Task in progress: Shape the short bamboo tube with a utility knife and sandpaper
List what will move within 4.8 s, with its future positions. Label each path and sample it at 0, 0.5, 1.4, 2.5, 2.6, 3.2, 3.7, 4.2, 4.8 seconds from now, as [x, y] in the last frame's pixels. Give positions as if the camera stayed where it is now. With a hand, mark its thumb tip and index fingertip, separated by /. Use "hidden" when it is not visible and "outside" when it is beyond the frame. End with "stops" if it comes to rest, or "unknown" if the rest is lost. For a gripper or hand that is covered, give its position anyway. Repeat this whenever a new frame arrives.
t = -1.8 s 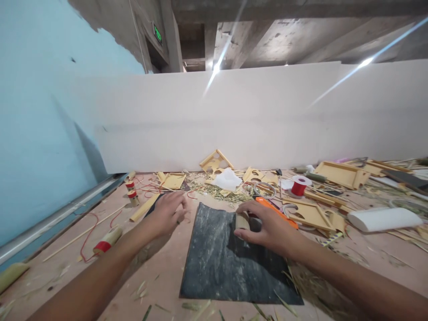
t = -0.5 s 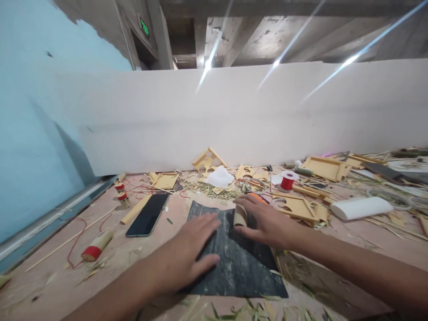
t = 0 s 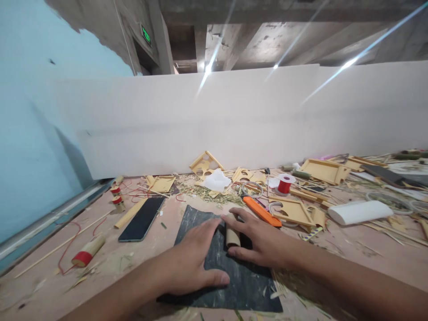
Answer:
short bamboo tube: [233, 234] [232, 237] [227, 252] [247, 198] [246, 200] [242, 218] [231, 237] [227, 249] [240, 240]
dark sandpaper sheet: [222, 257] [218, 254] [218, 257] [212, 248] [204, 247] stops
left hand: [227, 284]/[221, 223] [224, 287]/[216, 218] [224, 290]/[215, 218] [211, 281]/[205, 210] [203, 279]/[204, 211] [213, 282]/[208, 221] [216, 283]/[214, 223] [216, 283]/[215, 224] [215, 288]/[213, 225]
right hand: [231, 253]/[219, 217] [231, 249]/[223, 223] [230, 266]/[216, 232] [253, 183]/[237, 202] [254, 184]/[235, 204] [250, 202]/[230, 210] [228, 257]/[222, 234] [226, 261]/[216, 235] [240, 272]/[226, 243]

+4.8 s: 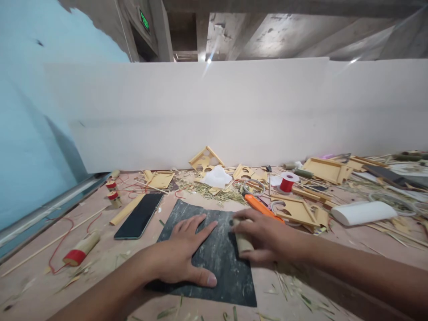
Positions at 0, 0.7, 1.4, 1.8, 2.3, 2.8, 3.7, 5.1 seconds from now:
short bamboo tube: [243, 239] [241, 258] [248, 241] [247, 226] [246, 240] [242, 201] [190, 245] [200, 222]
dark sandpaper sheet: [207, 248] [208, 251] [208, 252] [209, 251] [209, 253] [208, 253] [221, 239] [223, 240]
left hand: [218, 289]/[215, 223] [216, 293]/[217, 224] [219, 303]/[219, 227] [219, 301]/[219, 226] [220, 302]/[220, 227] [183, 281]/[194, 208] [183, 293]/[191, 215] [185, 291]/[187, 220]
right hand: [244, 272]/[229, 242] [243, 276]/[228, 248] [250, 274]/[235, 246] [247, 262]/[235, 240] [247, 262]/[235, 242] [240, 193]/[235, 194] [188, 274]/[178, 229] [194, 241]/[196, 226]

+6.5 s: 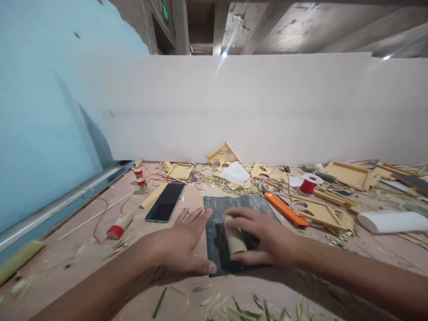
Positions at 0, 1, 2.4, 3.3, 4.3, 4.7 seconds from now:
short bamboo tube: [235, 237] [270, 197] hidden [275, 198] [274, 197] [267, 201]
dark sandpaper sheet: [246, 232] [235, 228] [272, 194] [222, 172] [224, 229] [223, 237]
left hand: [211, 277]/[208, 213] [232, 197]/[229, 193] [250, 171]/[241, 171] [212, 158]/[210, 161] [180, 230]/[190, 219] [240, 267]/[232, 212]
right hand: [236, 270]/[225, 235] [265, 202]/[263, 190] unknown

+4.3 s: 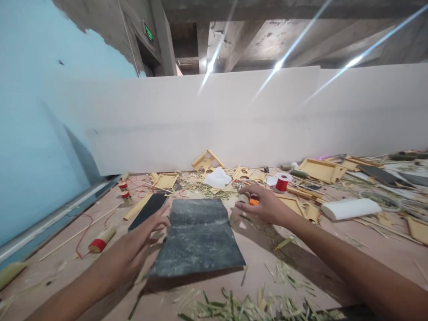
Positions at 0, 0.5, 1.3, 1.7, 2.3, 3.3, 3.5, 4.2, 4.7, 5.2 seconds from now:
short bamboo tube: [243, 198] [235, 202] [225, 216] [221, 232] [221, 234] [213, 234] [215, 214] [209, 232] [217, 235] [220, 230]
dark sandpaper sheet: [199, 232] [199, 239] [198, 243] [198, 243] [199, 244] [198, 246] stops
left hand: [156, 237]/[167, 226] [211, 264]/[209, 215] [205, 248]/[205, 218] [206, 247]/[205, 217] [207, 256]/[203, 218] [207, 260]/[204, 218] [206, 266]/[204, 217] [204, 275]/[199, 212] stops
right hand: [237, 204]/[238, 195] [239, 188]/[230, 204] [230, 220]/[219, 206] [221, 250]/[215, 223] [220, 254]/[217, 226] [211, 245]/[206, 222] [211, 229]/[207, 211] [208, 240]/[203, 220] [217, 246]/[210, 229] [218, 250]/[206, 233]

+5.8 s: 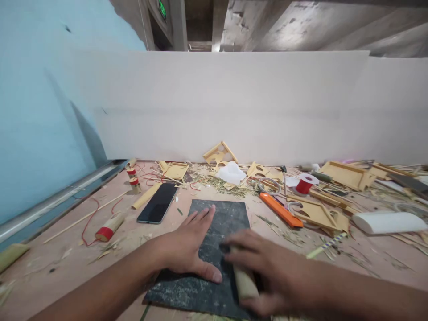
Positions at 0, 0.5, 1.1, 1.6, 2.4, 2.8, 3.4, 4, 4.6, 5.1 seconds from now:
short bamboo tube: [245, 280] [249, 232] [248, 248] [229, 222] [238, 221] [224, 221] [234, 200] [223, 203] [238, 194] [260, 202]
dark sandpaper sheet: [215, 251] [214, 251] [223, 245] [225, 244] [228, 240] [229, 241] [229, 239] [230, 239] [235, 239] [241, 243]
left hand: [223, 283]/[212, 207] [224, 299]/[216, 211] [210, 282]/[209, 207] [211, 285]/[208, 208] [223, 277]/[213, 205] [226, 275]/[213, 206] [226, 275]/[213, 206] [227, 273]/[213, 206] [228, 273]/[216, 206] [232, 278]/[218, 208]
right hand: [245, 268]/[227, 237] [251, 260]/[233, 225] [249, 263]/[230, 229] [226, 237]/[215, 217] [237, 221]/[227, 207] [225, 222]/[220, 194] [228, 207]/[231, 198] [220, 208]/[227, 203] [231, 202]/[240, 198] [251, 207]/[260, 204]

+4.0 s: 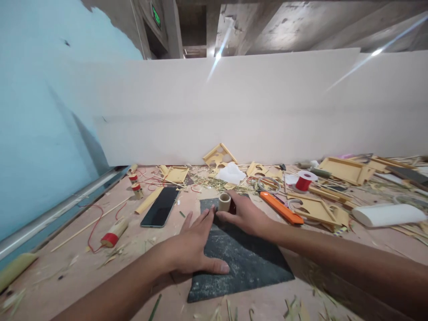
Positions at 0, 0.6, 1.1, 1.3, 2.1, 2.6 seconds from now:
short bamboo tube: [224, 205] [239, 196] [261, 202] [265, 199] [239, 207] [253, 199]
dark sandpaper sheet: [233, 241] [238, 241] [244, 244] stops
right hand: [221, 210]/[229, 205] [233, 203]/[241, 200] [252, 208]/[261, 205] [257, 203]/[261, 200] [230, 214]/[239, 210] [243, 209]/[251, 208]

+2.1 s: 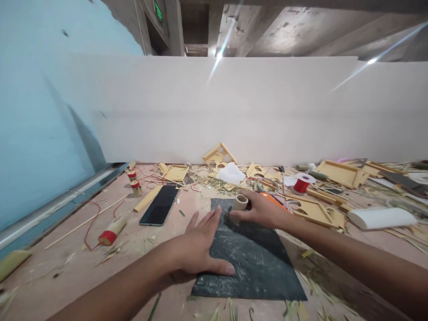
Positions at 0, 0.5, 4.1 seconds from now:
short bamboo tube: [239, 207] [253, 199] [249, 207]
left hand: [237, 278]/[222, 210] [238, 278]/[223, 210] [218, 248]/[215, 224]
right hand: [230, 214]/[240, 210] [243, 209]/[251, 208] [243, 218]/[250, 215]

